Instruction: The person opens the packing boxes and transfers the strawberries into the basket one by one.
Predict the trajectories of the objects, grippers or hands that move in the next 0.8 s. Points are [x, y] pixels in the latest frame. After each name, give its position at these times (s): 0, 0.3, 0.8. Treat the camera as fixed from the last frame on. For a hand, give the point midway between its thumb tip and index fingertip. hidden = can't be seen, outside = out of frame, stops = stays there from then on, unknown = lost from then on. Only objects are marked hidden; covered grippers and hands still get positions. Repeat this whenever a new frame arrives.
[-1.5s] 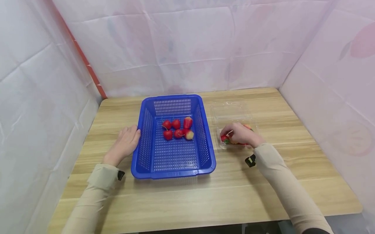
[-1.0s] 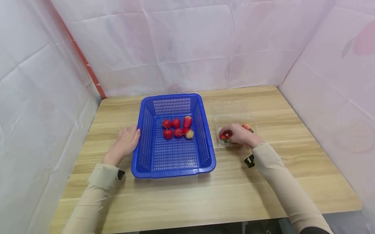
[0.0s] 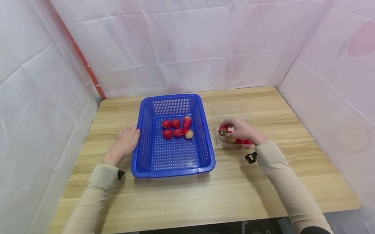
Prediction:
red strawberry with green cap: [223, 131] [221, 127] [212, 122]
right hand: [230, 133] [227, 129] [217, 125]

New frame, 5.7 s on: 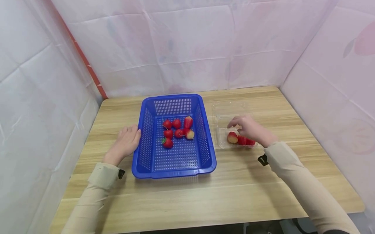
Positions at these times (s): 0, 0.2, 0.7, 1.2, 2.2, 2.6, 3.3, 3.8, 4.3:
red strawberry with pale top: [233, 137] [233, 137] [230, 137] [229, 136] [232, 135] [230, 131] [223, 125] [208, 123] hidden
right hand: [242, 129] [243, 134] [238, 138] [234, 139] [238, 137] [236, 133] [227, 129] [213, 127] unknown

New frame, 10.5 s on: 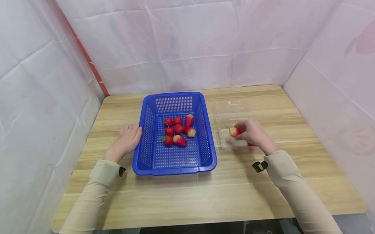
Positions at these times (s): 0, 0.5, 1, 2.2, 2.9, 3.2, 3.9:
pale-topped strawberry with thin stem: [235, 132] [227, 124] [206, 119] [190, 136] stops
right hand: [242, 134] [232, 127] [213, 122] [195, 135] stops

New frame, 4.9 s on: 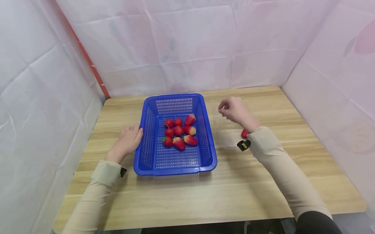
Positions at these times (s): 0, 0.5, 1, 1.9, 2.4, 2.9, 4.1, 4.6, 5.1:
long strawberry with pale top: [245, 133] [245, 133] [245, 133] [236, 135] [236, 135] [234, 131] [188, 138] [180, 151] [171, 160]
right hand: [227, 110] [254, 120] [256, 131] [243, 135] [242, 134] [239, 133] [194, 140] [187, 154] [180, 161]

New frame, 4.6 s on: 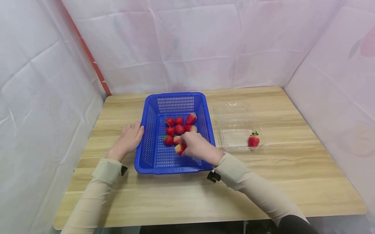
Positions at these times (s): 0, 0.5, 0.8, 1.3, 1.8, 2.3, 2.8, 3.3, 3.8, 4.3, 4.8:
long strawberry with pale top: [180, 150] [172, 158] stops
strawberry with green leaves: [254, 140] [254, 140] [254, 140] [254, 140] [254, 140] [254, 140] [254, 140] [253, 142] [244, 140] [241, 140] [239, 129]
right hand: [187, 153] [180, 159] [176, 157] [173, 157] [178, 151] [207, 130] [246, 123] [262, 138] [254, 140] [249, 142] [245, 131]

